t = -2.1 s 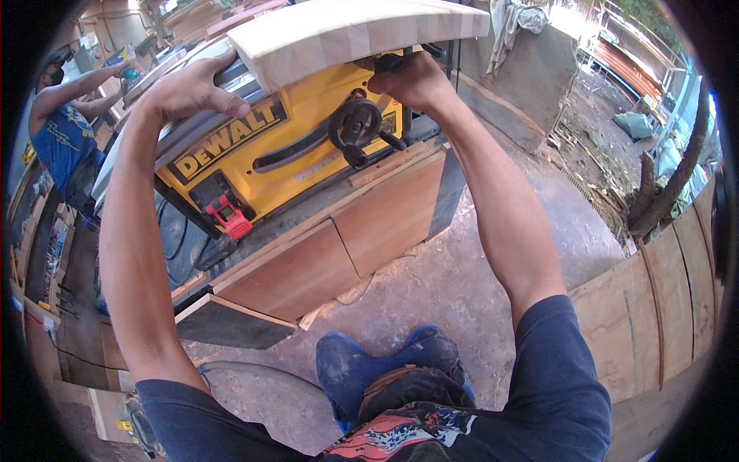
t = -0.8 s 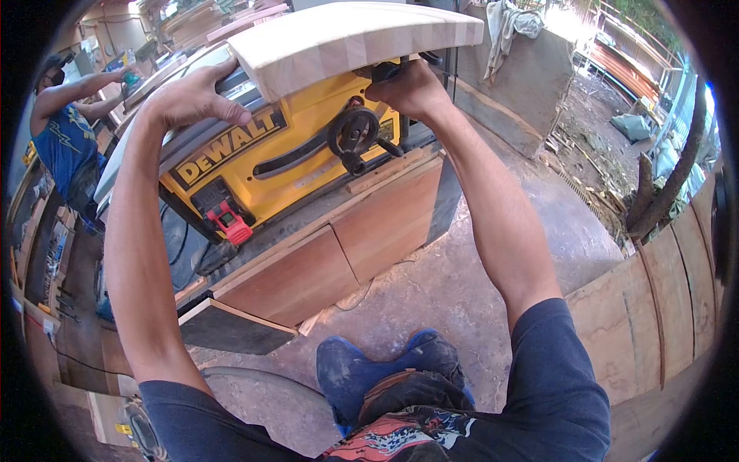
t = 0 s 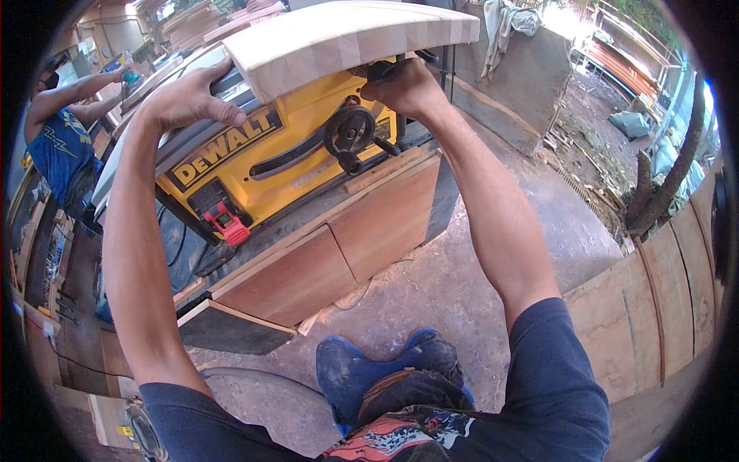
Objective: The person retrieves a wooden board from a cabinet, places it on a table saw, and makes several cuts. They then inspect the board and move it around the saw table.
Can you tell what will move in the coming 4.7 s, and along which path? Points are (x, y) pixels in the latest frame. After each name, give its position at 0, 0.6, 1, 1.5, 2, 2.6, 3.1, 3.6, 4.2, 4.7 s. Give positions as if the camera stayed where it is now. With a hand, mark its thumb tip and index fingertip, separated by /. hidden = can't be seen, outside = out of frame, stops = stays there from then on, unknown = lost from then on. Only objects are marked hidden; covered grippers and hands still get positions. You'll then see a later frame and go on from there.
striped wooden board: (346, 38) (344, 37) (344, 36) (334, 47) (297, 68) (331, 46) (357, 88) (355, 86) (360, 97) (385, 106)
table saw rip fence: hidden hidden hidden outside (372, 9) (355, 10) stops
left hand: (238, 127)/(231, 70) (237, 127)/(233, 62) (236, 129)/(230, 63) (236, 125)/(243, 61) (235, 109)/(237, 67) (237, 127)/(231, 58) (228, 153)/(232, 71) (226, 71)/(226, 36) (216, 61)/(220, 45) (175, 239)/(213, 251)
right hand: (358, 92)/(364, 71) (368, 93)/(372, 73) (367, 93)/(370, 74) (440, 55)/(430, 49) (416, 80)/(412, 65) (410, 20)/(364, 47) (391, 25)/(378, 66) (384, 11)/(387, 54) (382, 15)/(380, 51) (423, 27)/(406, 65)

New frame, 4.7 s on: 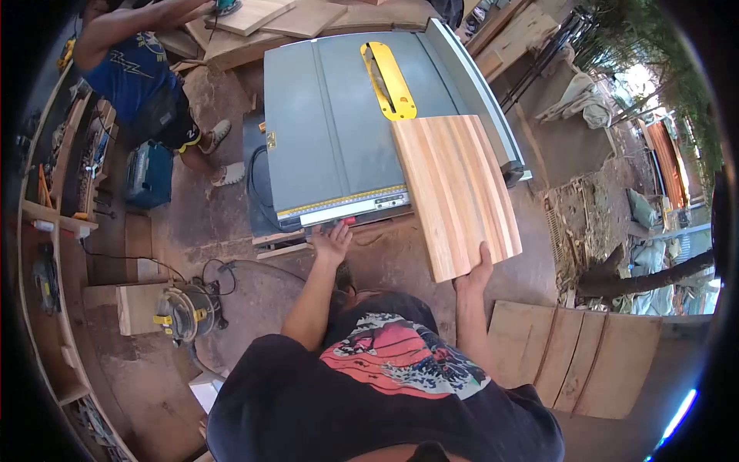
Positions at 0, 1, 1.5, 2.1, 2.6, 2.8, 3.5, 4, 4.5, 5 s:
striped wooden board: (456, 194) (453, 193) (455, 199) (382, 210) (324, 175) (316, 172) (301, 168) stops
black power cord: (259, 191) (259, 191) (259, 191) (259, 191) (259, 191) (273, 183) (266, 192) (207, 201) (227, 293) (227, 300)
left hand: (318, 225)/(331, 228) (317, 224)/(341, 219) (323, 220)/(340, 220) (283, 255)/(280, 253) (288, 179)/(288, 166) (290, 190)/(292, 180) (256, 175)/(247, 164) (180, 214)/(187, 213) (169, 299)/(173, 296) (187, 289)/(189, 291)
right hand: (484, 243)/(473, 233) (484, 243)/(474, 233) (485, 252)/(479, 243) (436, 249)/(428, 243) (399, 229)/(407, 232) (393, 239)/(406, 241) (398, 294)/(409, 295) (291, 271)/(298, 270) (308, 219)/(319, 223) (253, 234)/(260, 237)

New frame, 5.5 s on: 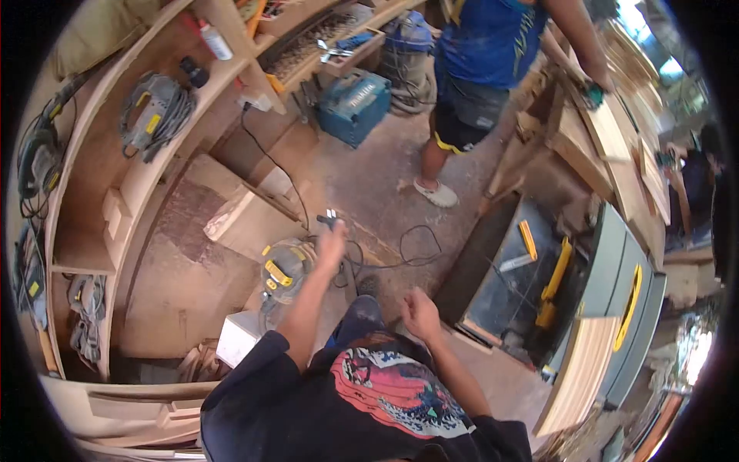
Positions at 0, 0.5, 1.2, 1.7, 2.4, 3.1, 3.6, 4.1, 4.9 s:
striped wooden board: (577, 372) (577, 372) (577, 372) (577, 372) (577, 372) (575, 415) (594, 413) (592, 416) (595, 411)
black power cord: (369, 256) (295, 208) (303, 208) (394, 255) (394, 255) (394, 255) (394, 255) (394, 255) hidden
left hand: (339, 221)/(342, 229) (246, 120)/(245, 119) (249, 109)/(248, 108) (262, 115)/(257, 118) (379, 253)/(370, 241) (552, 427)/(568, 405) (532, 373)/(529, 371) (534, 379)/(530, 377) (676, 278)/(671, 267)
right hand: (404, 305)/(409, 296) (472, 338)/(470, 340) (491, 278)/(496, 279) (473, 277)/(480, 281) (481, 405)/(475, 402) (550, 445)/(550, 432) (567, 445)/(566, 435) (568, 446)/(567, 435) (566, 451)/(561, 439)

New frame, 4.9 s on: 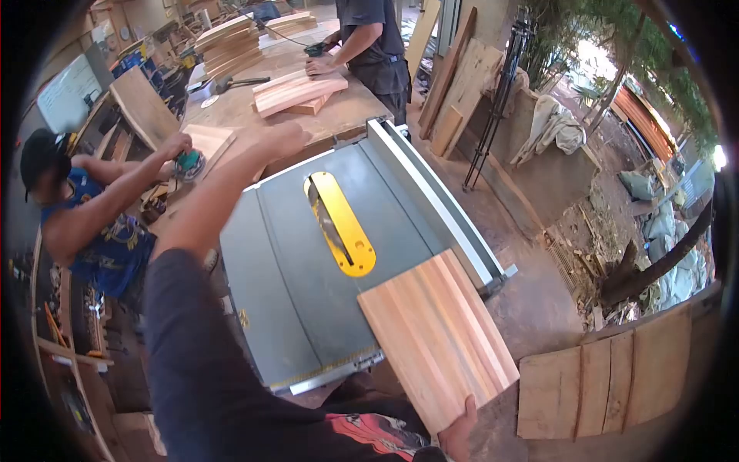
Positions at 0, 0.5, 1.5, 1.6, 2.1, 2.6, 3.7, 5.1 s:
striped wooden board: (439, 337) (432, 353) (424, 329) (424, 326) (400, 335) (373, 350) (380, 351) (394, 352)
table saw rip fence: (436, 199) (436, 199) (436, 199) (436, 199) (436, 199) (433, 210) (449, 218) (453, 223)
black fence adjustment knob: hidden hidden hidden hidden hidden (441, 325) (465, 328) hidden
left hand: (307, 134)/(300, 137) (354, 140)/(344, 140) (375, 396)/(378, 393) (382, 390)/(387, 386) (396, 398)/(396, 389) (360, 407)/(362, 400) (358, 407)/(362, 402) (377, 414)/(376, 409)
right hand: (473, 398)/(459, 387) (464, 403)/(454, 425) (466, 394)/(462, 382) (467, 392)/(462, 381) (446, 412)/(442, 396) (437, 337)/(446, 318) (453, 338)/(459, 329) (470, 338)/(479, 326)

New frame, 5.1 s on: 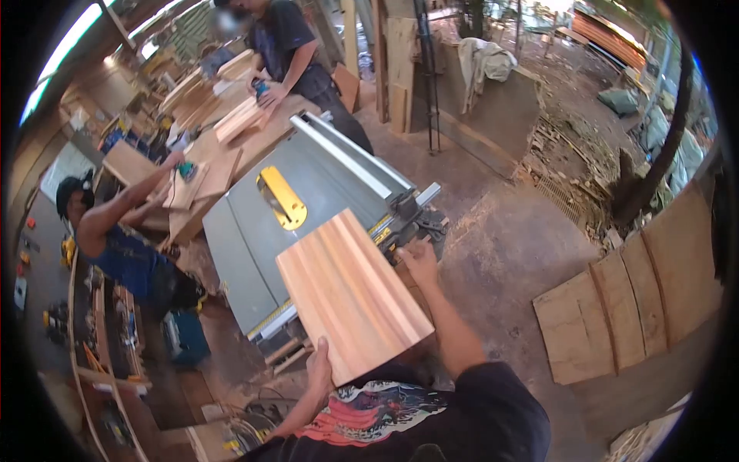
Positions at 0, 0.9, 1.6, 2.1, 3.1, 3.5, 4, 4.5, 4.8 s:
striped wooden board: (352, 295) (360, 255) (357, 253) (358, 251) (326, 237) (313, 234) (308, 230) (306, 225) (305, 223)
table saw rip fence: (356, 164) (346, 152) stops
left hand: (321, 340)/(332, 343) (295, 321)/(309, 313) (292, 322)/(311, 312) (310, 323)/(313, 315) (316, 280)/(295, 257) (313, 273)/(290, 253) (308, 267)/(287, 248) (305, 261)/(285, 244) (305, 260)/(285, 243)
right hand: (399, 257)/(414, 248) (397, 288)/(398, 282) (396, 286)/(397, 280) (398, 284)/(399, 278) (374, 281)/(385, 274) (369, 274)/(339, 253) (368, 265)/(336, 243) (364, 259)/(336, 235) (361, 254)/(333, 230)

